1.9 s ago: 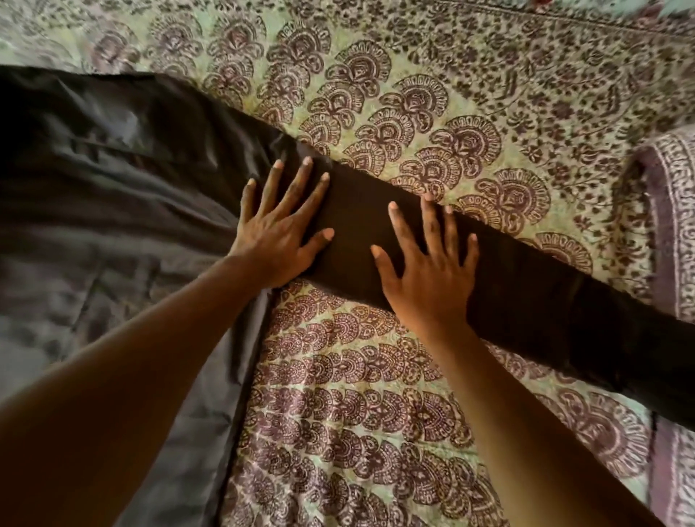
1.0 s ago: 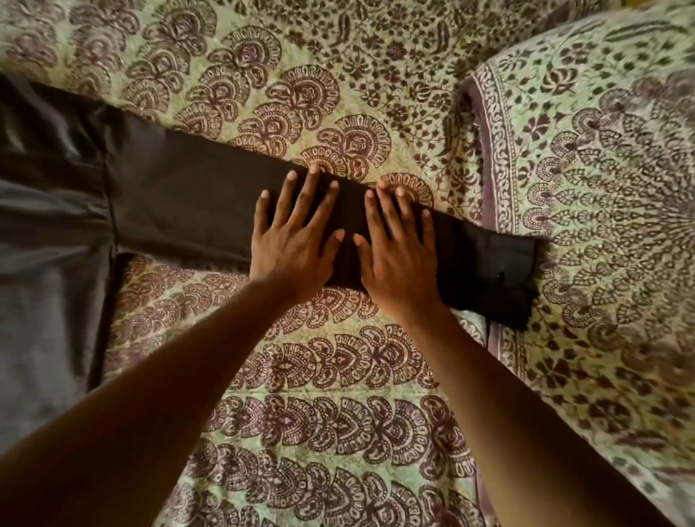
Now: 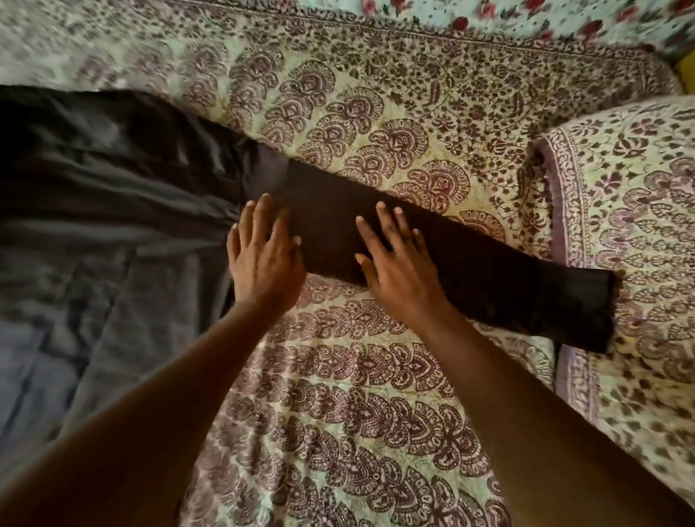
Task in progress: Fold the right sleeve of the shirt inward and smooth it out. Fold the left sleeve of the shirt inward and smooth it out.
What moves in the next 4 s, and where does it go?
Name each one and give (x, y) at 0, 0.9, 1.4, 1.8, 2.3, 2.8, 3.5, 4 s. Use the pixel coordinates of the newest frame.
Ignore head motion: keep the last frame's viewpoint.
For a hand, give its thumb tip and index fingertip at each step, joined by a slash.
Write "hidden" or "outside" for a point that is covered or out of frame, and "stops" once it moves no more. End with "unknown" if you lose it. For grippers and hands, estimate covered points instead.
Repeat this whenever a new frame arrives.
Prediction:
left hand: (296, 240)/(284, 212) (139, 382)/(131, 336) (112, 436)/(103, 388) outside/(32, 476) outside outside outside outside
right hand: (359, 255)/(364, 220) (201, 231)/(221, 189) (145, 391)/(158, 329) outside/(119, 458) (73, 429)/(112, 363) outside outside outside/(88, 524)

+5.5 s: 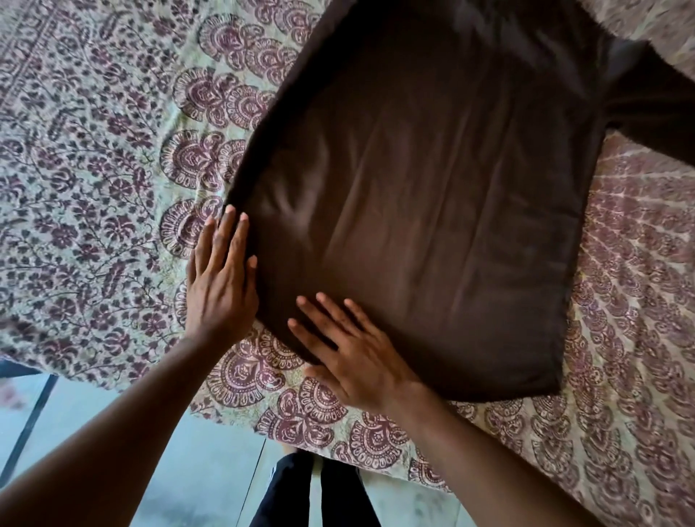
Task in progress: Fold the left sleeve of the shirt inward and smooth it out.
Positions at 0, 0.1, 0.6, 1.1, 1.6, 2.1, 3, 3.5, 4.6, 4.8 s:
dark brown long-sleeved shirt: (429, 168) (429, 168) (429, 168) (420, 159) (416, 136) (395, 66) outside outside (446, 110) (446, 110)
left hand: (251, 258)/(239, 218) (238, 243)/(227, 207) (207, 190)/(208, 195) (117, 123)/(120, 99) outside outside outside outside outside outside
right hand: (307, 363)/(299, 313) (319, 318)/(322, 269) (282, 318)/(277, 274) (228, 292)/(226, 251) outside/(220, 20) outside outside (210, 1)/(229, 5) (324, 13)/(356, 26) (309, 28)/(333, 30)

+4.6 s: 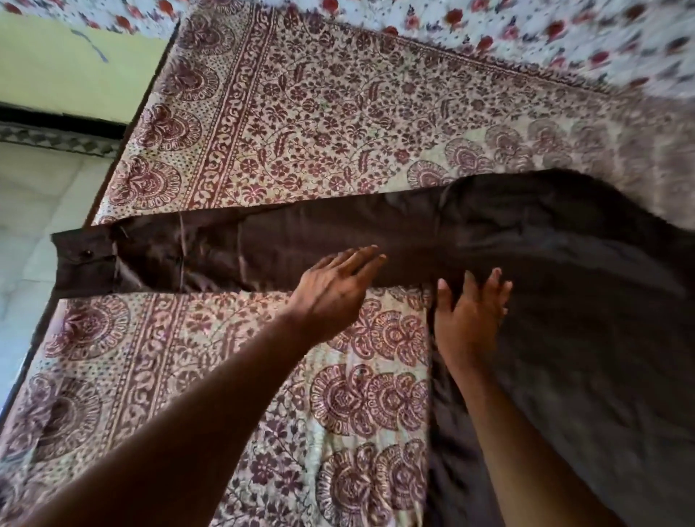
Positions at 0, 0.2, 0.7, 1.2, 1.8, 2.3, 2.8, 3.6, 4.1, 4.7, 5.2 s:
dark brown long-sleeved shirt: (586, 359) (586, 359) (586, 359) (586, 359) (544, 321) (547, 362) stops
left hand: (358, 286)/(379, 257) (433, 271)/(452, 245) (497, 255)/(507, 231) (509, 247)/(502, 213) (504, 248)/(502, 212) (503, 249)/(500, 210) (506, 248)/(499, 211) (521, 265)/(508, 226) (465, 404)/(453, 355) (469, 419)/(469, 366) (466, 466)/(461, 412)
right hand: (444, 285)/(466, 279) (435, 305)/(440, 281) (500, 319)/(514, 290) (588, 252)/(600, 251) (543, 169)/(536, 169) (538, 226)/(548, 197) (553, 275)/(563, 241) (589, 291)/(608, 273) (502, 384)/(515, 335) (489, 471)/(499, 419) outside/(471, 502)

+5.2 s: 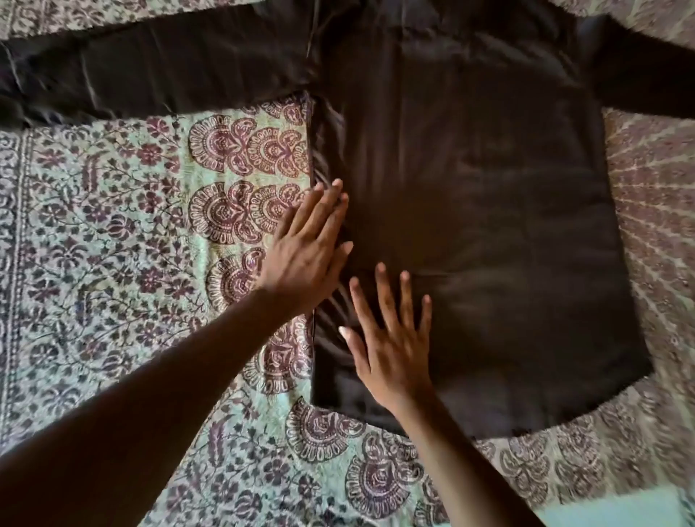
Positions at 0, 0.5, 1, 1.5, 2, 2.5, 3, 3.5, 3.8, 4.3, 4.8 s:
left hand: (344, 244)/(339, 202) (341, 398)/(342, 364) (391, 385)/(388, 324) (311, 255)/(303, 222) (355, 357)/(344, 303) (370, 326)/(366, 277) (356, 361)/(330, 299) (394, 217)/(366, 168) (387, 290)/(355, 236) (444, 321)/(434, 266) (441, 397)/(428, 336)
right hand: (347, 326)/(359, 281) (382, 302)/(408, 265) (420, 324)/(430, 299) (321, 322)/(329, 276) (377, 304)/(389, 267) (472, 336)/(512, 312) (518, 359)/(544, 327) (422, 233)/(432, 195) (532, 287)/(559, 259) (466, 295)/(487, 261) (487, 358)/(517, 322)

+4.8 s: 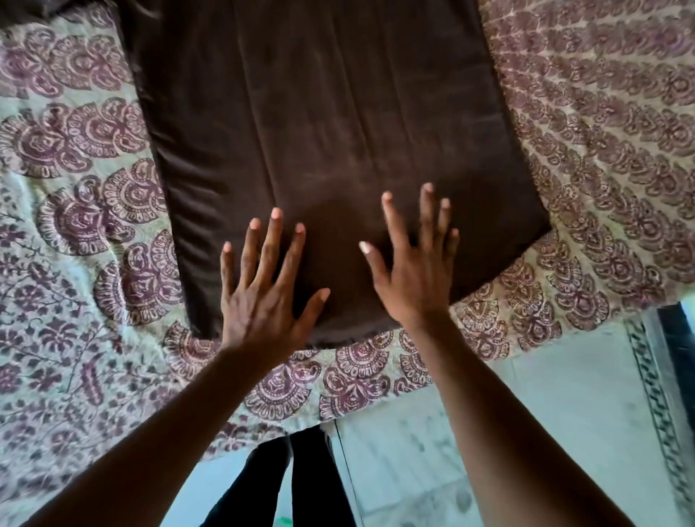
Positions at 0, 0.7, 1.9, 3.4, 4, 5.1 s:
left hand: (321, 290)/(294, 230) (314, 253)/(295, 196) (169, 212)/(159, 182) (190, 214)/(187, 150) (220, 333)/(216, 263) (234, 309)/(240, 240)
right hand: (367, 244)/(392, 199) (400, 251)/(410, 202) (190, 124)/(200, 77) (209, 326)/(211, 281) (261, 350)/(283, 300) (271, 337)/(295, 302)

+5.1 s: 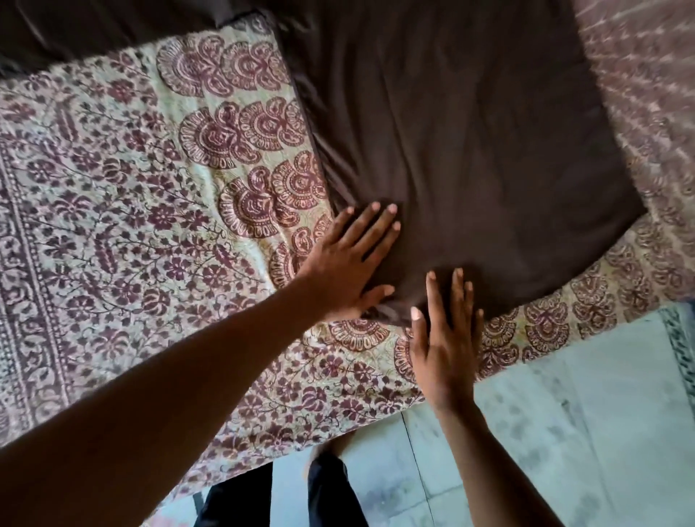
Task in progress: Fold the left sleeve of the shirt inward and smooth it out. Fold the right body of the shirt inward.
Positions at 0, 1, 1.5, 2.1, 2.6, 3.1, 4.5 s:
dark brown long-sleeved shirt: (451, 92) (451, 92) (451, 92) (339, 32) (295, 11) (380, 15) (454, 66)
left hand: (389, 285)/(391, 223) (389, 363)/(407, 314) (149, 203)/(136, 165) outside outside outside outside
right hand: (419, 309)/(437, 279) (449, 332)/(467, 295) (224, 211)/(238, 178) outside/(11, 22) outside outside outside

